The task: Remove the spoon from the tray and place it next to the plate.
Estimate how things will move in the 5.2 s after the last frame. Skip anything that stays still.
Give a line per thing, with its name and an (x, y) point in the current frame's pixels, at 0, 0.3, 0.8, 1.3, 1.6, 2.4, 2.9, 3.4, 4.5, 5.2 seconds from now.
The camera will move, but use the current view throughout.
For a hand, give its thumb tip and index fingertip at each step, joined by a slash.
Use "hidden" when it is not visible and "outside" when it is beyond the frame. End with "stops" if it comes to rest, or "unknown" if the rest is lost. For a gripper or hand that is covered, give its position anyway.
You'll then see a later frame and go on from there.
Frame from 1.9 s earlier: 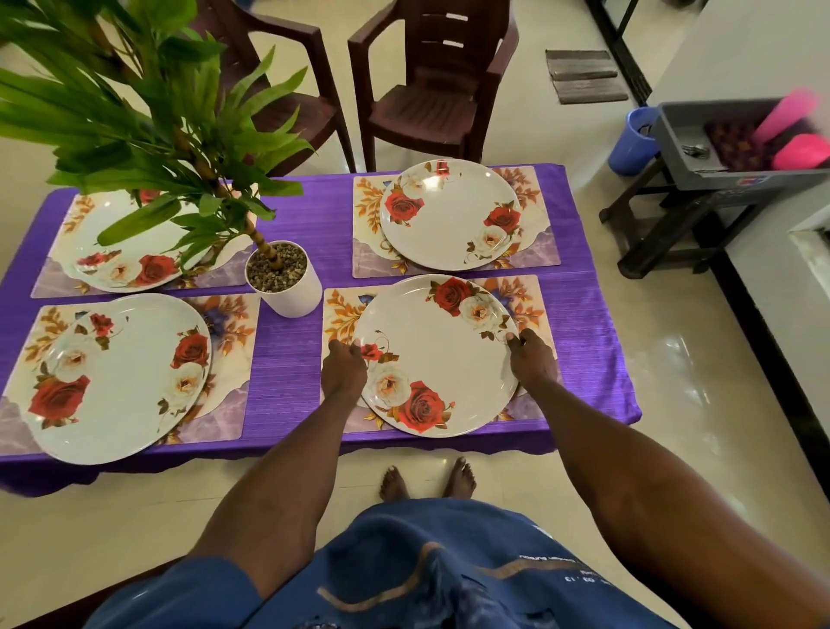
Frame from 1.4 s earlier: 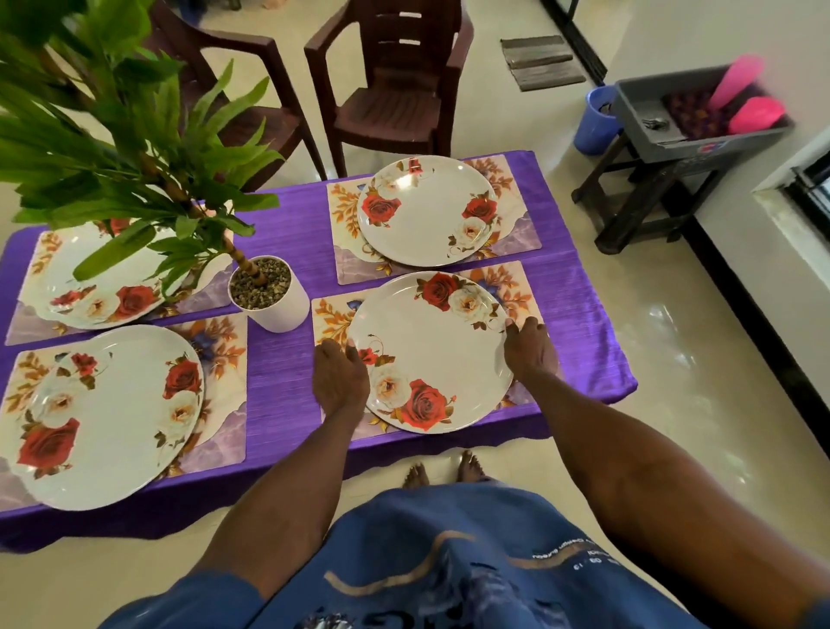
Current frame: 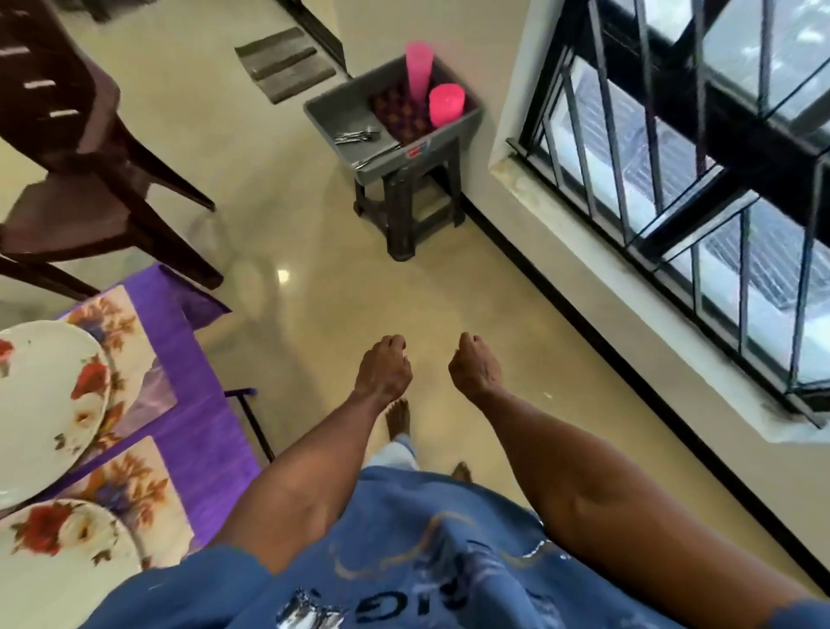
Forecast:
metal spoon: (379, 156) (379, 156) (379, 156) (379, 156) (379, 156) (386, 155) (388, 155) (386, 152) (258, 94) (138, 171)
metal spoon: hidden hidden hidden hidden hidden hidden hidden hidden (263, 105) (149, 185)
metal spoon: hidden hidden hidden hidden hidden hidden hidden hidden (263, 105) (149, 185)
metal spoon: hidden hidden hidden hidden hidden hidden hidden hidden (263, 105) (149, 185)
left hand: (404, 358)/(402, 346) (366, 291)/(363, 284) (312, 172)/(312, 169) (325, 103)/(327, 105) (340, 97)/(340, 98) (353, 127)/(354, 130) (354, 131)/(354, 135) (352, 132)/(351, 136) (266, 106)/(262, 108) (147, 189)/(137, 186)
right hand: (463, 352)/(462, 350) (435, 277)/(434, 277) (377, 160)/(379, 159) (373, 109)/(376, 113) (379, 118)/(380, 127) (372, 160)/(379, 167) (380, 161)/(389, 166) (378, 161)/(384, 166) (263, 101)/(261, 103) (121, 192)/(125, 187)

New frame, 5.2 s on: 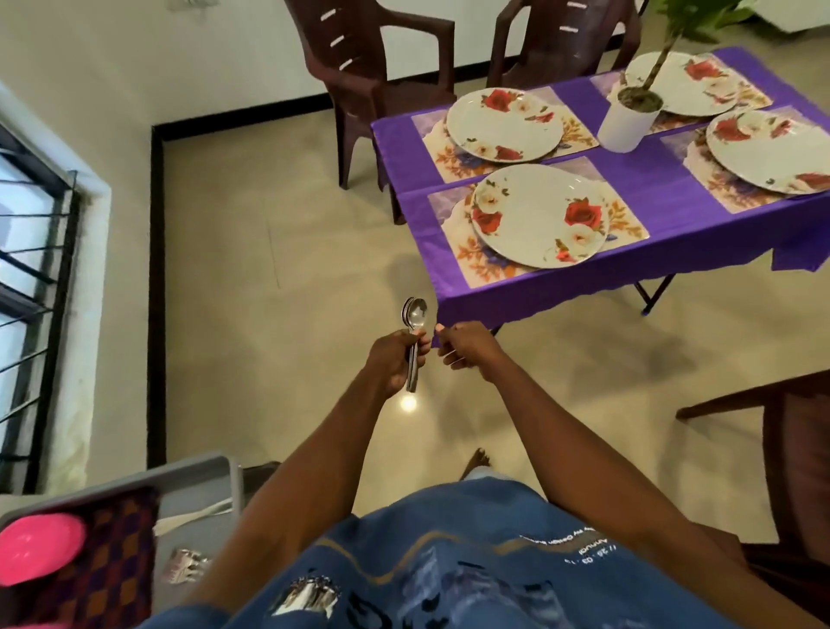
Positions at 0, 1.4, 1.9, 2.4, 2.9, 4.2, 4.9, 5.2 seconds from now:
metal spoon: (414, 340) (607, 205) stops
metal spoon: (414, 340) (584, 189) (584, 195) (592, 187) (639, 171) outside (821, 138) (823, 140)
metal spoon: (414, 340) (581, 191) (582, 196) (590, 189) (635, 174) (804, 129) (800, 113) (818, 122)
metal spoon: (414, 340) (581, 191) (582, 196) (590, 189) (635, 174) (804, 129) (800, 113) (818, 122)
left hand: (418, 339)/(425, 338) (594, 186)/(584, 199) (595, 195)/(588, 203) (596, 186)/(596, 191) (641, 175)/(647, 177) (808, 129)/(815, 130) (801, 114)/(811, 112) (821, 117)/(825, 120)
right hand: (438, 326)/(440, 344) (612, 199)/(611, 199) (608, 186)/(606, 190) (614, 186)/(612, 187) (642, 176)/(642, 178) outside (820, 141)/(818, 138) (819, 138)/(817, 138)

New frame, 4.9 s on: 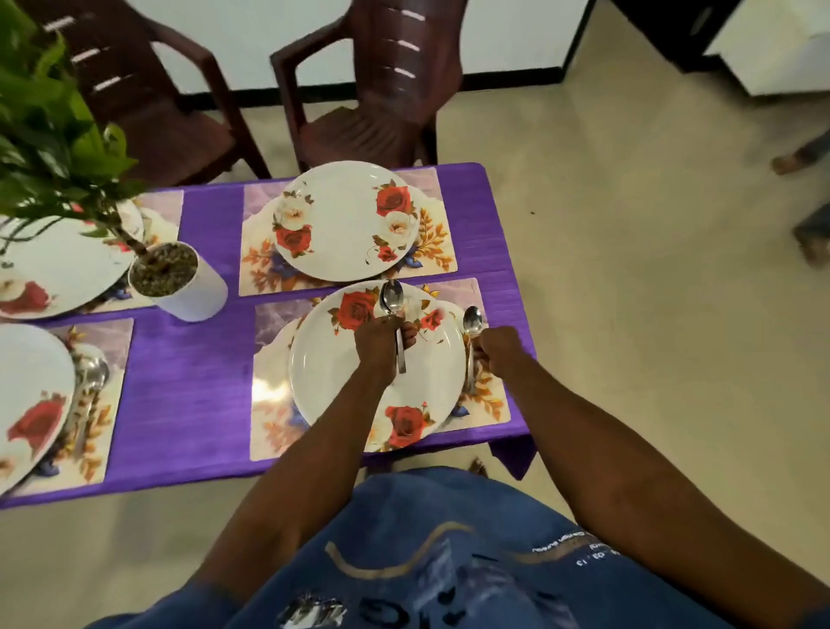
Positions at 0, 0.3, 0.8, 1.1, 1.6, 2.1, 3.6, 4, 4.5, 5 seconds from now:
metal spoon: (396, 323) (406, 345) (401, 351) (399, 350) (435, 328) (578, 284) (499, 98) (475, 86) (415, 117) (358, 153)
metal spoon: (396, 323) (408, 345) (403, 352) (401, 351) (431, 332) (578, 284) (495, 97) (475, 94) (425, 130) (396, 180)
left hand: (403, 322)/(409, 326) (416, 337)/(422, 343) (410, 340)/(411, 347) (409, 341)/(410, 346) (445, 324)/(445, 331) (582, 287)/(589, 283) (503, 97)/(506, 95) (474, 91)/(476, 86) (423, 133)/(425, 120) (396, 179)/(394, 167)
right hand: (478, 346)/(476, 342) (470, 344)/(474, 341) (482, 341)/(487, 338) (483, 341)/(487, 337) (494, 323)/(491, 328) (590, 275)/(586, 282) (504, 92)/(500, 94) (475, 80)/(478, 81) (412, 108)/(413, 117) (361, 153)/(365, 143)

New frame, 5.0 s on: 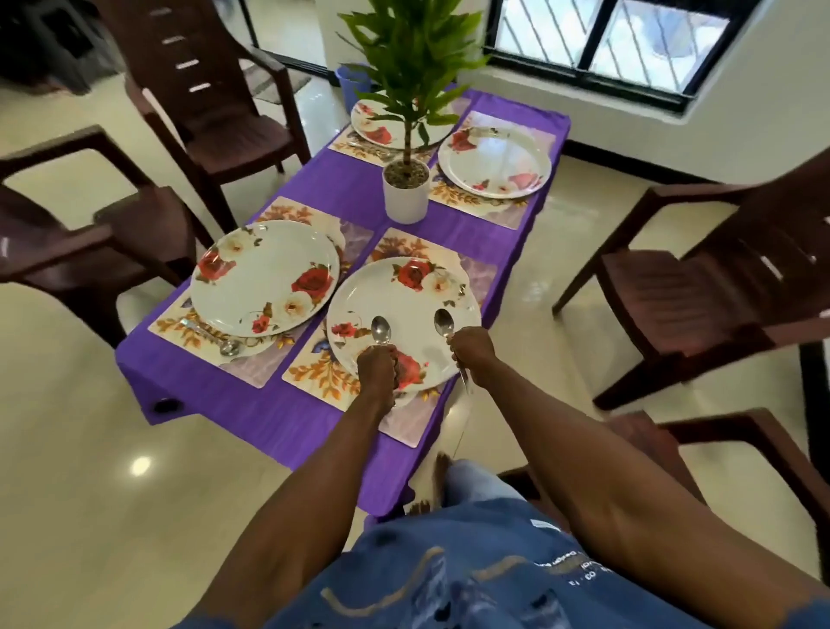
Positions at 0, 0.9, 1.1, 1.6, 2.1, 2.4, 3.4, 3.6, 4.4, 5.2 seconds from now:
metal spoon: (454, 345) (447, 249) (445, 261) stops
metal spoon: (383, 348) (390, 284) (394, 287) (394, 290) (403, 274) (440, 240) (536, 140) (533, 130) (515, 130) (514, 132)
left hand: (392, 356)/(400, 356) (401, 284)/(408, 276) (406, 282)/(409, 279) (404, 288)/(405, 282) (409, 273)/(418, 270) (443, 236)/(448, 232) (536, 131)/(532, 136) (529, 118)/(527, 128) (490, 126)/(489, 132) (498, 135)/(498, 141)
right hand: (456, 351)/(454, 350) (454, 259)/(454, 259) (447, 252)/(443, 257) (442, 249)/(441, 254) (446, 241)/(450, 248) (459, 223)/(472, 225) (545, 138)/(545, 146) (539, 130)/(538, 129) (516, 125)/(518, 118) (517, 126)/(520, 124)

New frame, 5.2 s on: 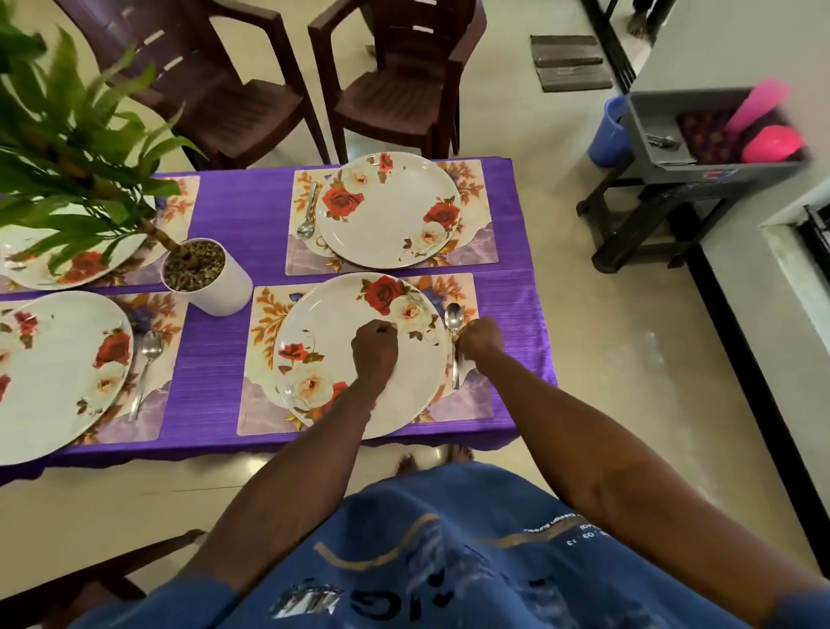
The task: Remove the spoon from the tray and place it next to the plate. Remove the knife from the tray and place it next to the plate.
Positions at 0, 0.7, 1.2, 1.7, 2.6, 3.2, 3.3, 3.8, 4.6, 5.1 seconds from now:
left hand: (389, 326)/(392, 331) (427, 322)/(420, 318) (571, 321)/(562, 334) (693, 334)/(680, 343) (642, 166)/(630, 172) (669, 88)/(660, 94) (679, 86)/(669, 93) (681, 95)/(673, 99) (667, 127)/(660, 132) (666, 126)/(659, 130)
right hand: (465, 340)/(463, 343) (494, 331)/(485, 333) (609, 324)/(603, 323) (735, 339)/(723, 343) (685, 171)/(678, 177) (711, 96)/(705, 103) (715, 104)/(708, 111) (696, 122)/(687, 124) (667, 157)/(670, 167) (676, 156)/(669, 163)

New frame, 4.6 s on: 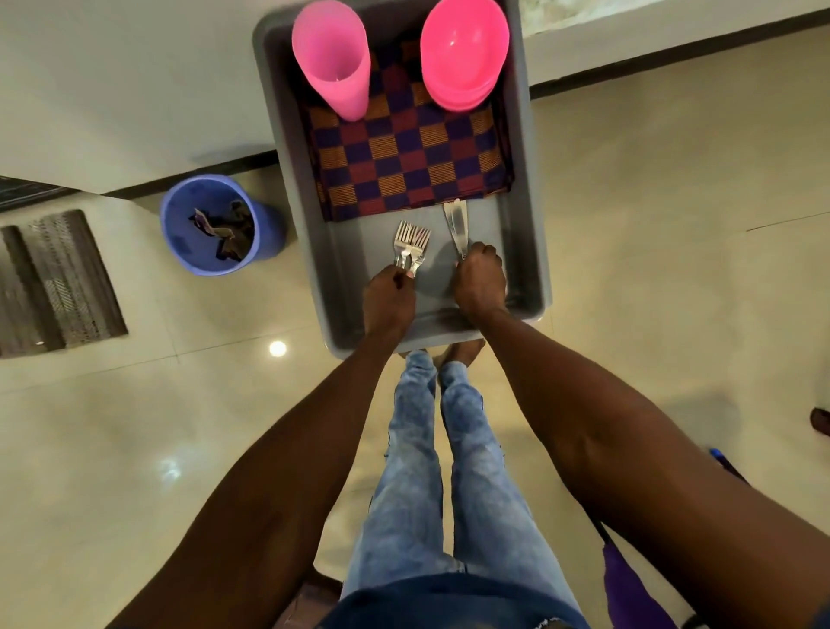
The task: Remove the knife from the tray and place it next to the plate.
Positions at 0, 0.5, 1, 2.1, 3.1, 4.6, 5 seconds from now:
bunch of metal table knives: (462, 246) (465, 241) (467, 246) (464, 248) (454, 253) (557, 494) (630, 598)
left hand: (406, 272)/(408, 280) (406, 275)/(405, 282) (406, 281)/(406, 288) (405, 283)/(404, 289) (392, 294)/(393, 298) (586, 492)/(579, 480) (667, 602)/outside
right hand: (464, 263)/(475, 251) (467, 250)/(469, 255) (455, 252)/(474, 250) (464, 263)/(470, 261) (446, 260)/(450, 264) (570, 507)/(538, 486) outside

